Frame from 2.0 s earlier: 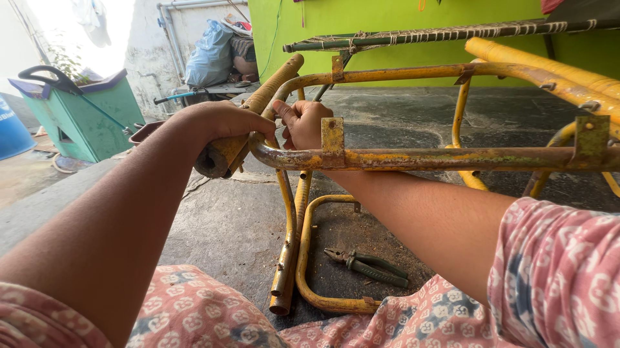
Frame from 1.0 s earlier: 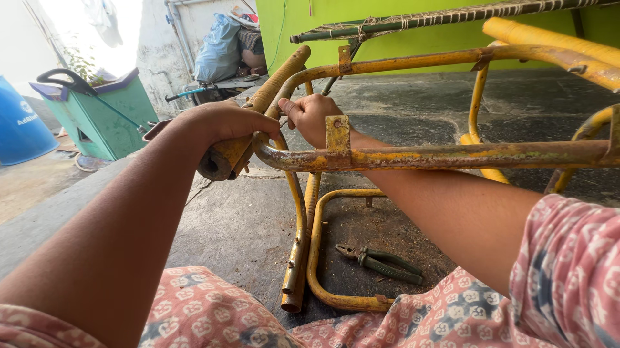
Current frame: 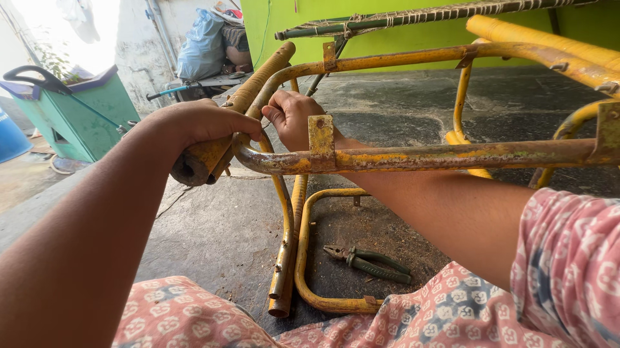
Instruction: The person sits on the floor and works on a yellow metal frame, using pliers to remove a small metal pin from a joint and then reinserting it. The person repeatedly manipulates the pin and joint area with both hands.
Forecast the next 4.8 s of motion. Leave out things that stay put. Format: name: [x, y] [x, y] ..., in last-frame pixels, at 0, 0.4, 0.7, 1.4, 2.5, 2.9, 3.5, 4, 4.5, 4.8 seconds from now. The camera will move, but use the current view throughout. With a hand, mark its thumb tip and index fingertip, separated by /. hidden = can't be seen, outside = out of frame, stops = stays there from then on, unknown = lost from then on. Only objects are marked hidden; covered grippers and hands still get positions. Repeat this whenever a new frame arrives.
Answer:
right hand: [264, 108]/[274, 112] [265, 115]/[266, 114] [264, 112]/[264, 109] [275, 117]/[280, 106] [259, 109]/[267, 116] [272, 119]/[270, 109] [268, 114]/[272, 110] [271, 118]/[268, 107] [270, 119]/[271, 107] [269, 114]/[272, 116]

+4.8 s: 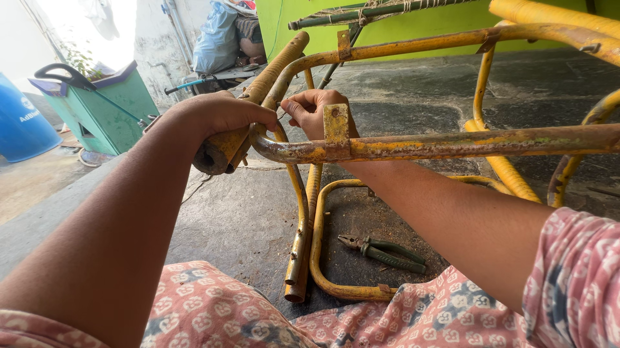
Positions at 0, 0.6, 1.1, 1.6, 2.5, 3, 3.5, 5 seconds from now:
left hand: [275, 129]/[252, 134] [276, 128]/[255, 135] [274, 129]/[254, 136] [273, 131]/[255, 136] [272, 130]/[252, 133] [274, 131]/[253, 135] [274, 131]/[253, 136] [195, 186]/[187, 205]
right hand: [283, 104]/[286, 107] [280, 101]/[285, 115] [283, 114]/[286, 109] [283, 112]/[285, 104] [281, 109]/[281, 101] [284, 105]/[284, 98] [280, 104]/[281, 103] [305, 239]/[301, 240]

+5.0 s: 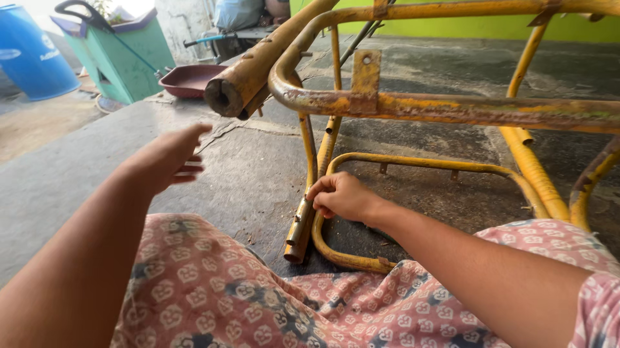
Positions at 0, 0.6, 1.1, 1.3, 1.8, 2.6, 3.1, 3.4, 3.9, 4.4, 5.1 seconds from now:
small metal nut: hidden [103, 276] [114, 280] [121, 282] [167, 254] [315, 161] [326, 134] [328, 47] [297, 49] [306, 47] [308, 53]
left hand: [211, 129]/[201, 149] [168, 286]/[182, 283] [110, 288]/[116, 284] [113, 284]/[118, 284] [134, 277]/[128, 276] [311, 158]/[311, 160] [316, 136]/[315, 138] [258, 129]/[252, 125] [236, 24]/[233, 42] [283, 62]/[270, 64] [282, 64]/[269, 65]
right hand: [314, 199]/[309, 200] [240, 200]/[236, 204] [260, 171]/[257, 173] [261, 173]/[258, 174] [274, 186]/[271, 189] [320, 172]/[312, 154] [336, 137]/[333, 126] [329, 57]/[330, 49] [300, 50]/[303, 53] [303, 48]/[305, 50] [325, 41]/[318, 66]

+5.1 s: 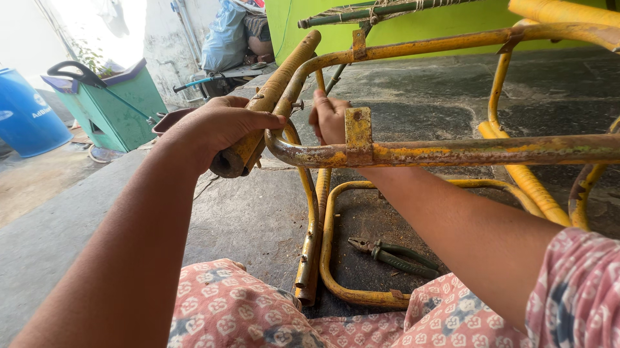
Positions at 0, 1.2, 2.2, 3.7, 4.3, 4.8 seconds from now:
small metal nut: [301, 104] [298, 103] [298, 103] [300, 106] [292, 108] [381, 285]
right hand: [316, 92]/[312, 114] [297, 106]/[303, 101] [298, 91]/[304, 113] [301, 107]/[299, 110] [302, 104]/[297, 111] [376, 207]/[371, 208]

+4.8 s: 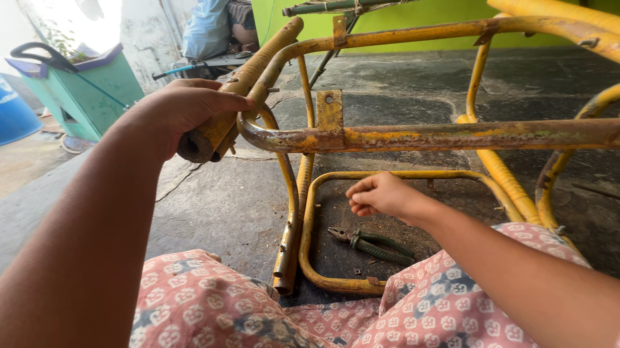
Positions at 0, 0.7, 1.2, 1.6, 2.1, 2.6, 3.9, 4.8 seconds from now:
yellow tubular metal frame: [426, 136] [437, 129] [437, 129] [437, 129] [437, 129] [422, 136] stops
left hand: [249, 104]/[237, 99] outside outside [530, 243]/[528, 228] [228, 88]/[194, 73] [251, 112]/[228, 104] [251, 111]/[235, 111] [249, 112]/[234, 110]
right hand: [351, 194]/[347, 196] outside outside outside [318, 119]/[323, 111] [270, 89]/[273, 74] [277, 101]/[280, 93] [273, 93]/[274, 81]

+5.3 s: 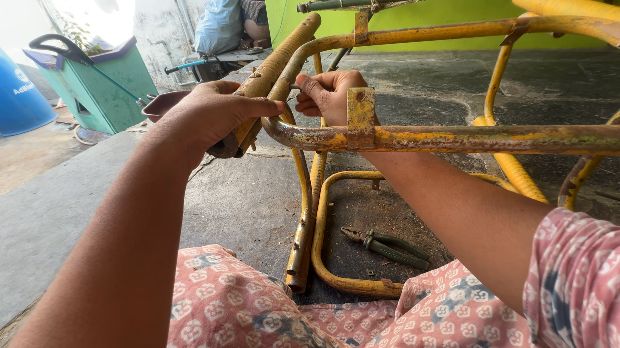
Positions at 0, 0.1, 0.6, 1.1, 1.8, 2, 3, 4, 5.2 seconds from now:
yellow tubular metal frame: [455, 139] [455, 140] [457, 140] [456, 140] [458, 140] [456, 139] [454, 141] [468, 148] [513, 143]
small metal nut: [297, 85] [299, 87] [296, 86] [296, 86] [296, 86] [291, 84] [292, 85] hidden [279, 89]
left hand: [280, 111]/[264, 108] [280, 111]/[263, 108] [280, 112]/[262, 108] [281, 111]/[262, 106] [280, 111]/[261, 103] [279, 109]/[262, 105] [279, 112]/[266, 107] [292, 68]/[269, 78] [254, 61]/[259, 80]
right hand: [301, 80]/[299, 89] [304, 77]/[301, 100] [336, 107]/[313, 82] [329, 114]/[305, 109] [326, 114]/[306, 104] [328, 113]/[307, 95] [293, 86]/[297, 88] [336, 170]/[330, 157] [335, 154]/[408, 158]

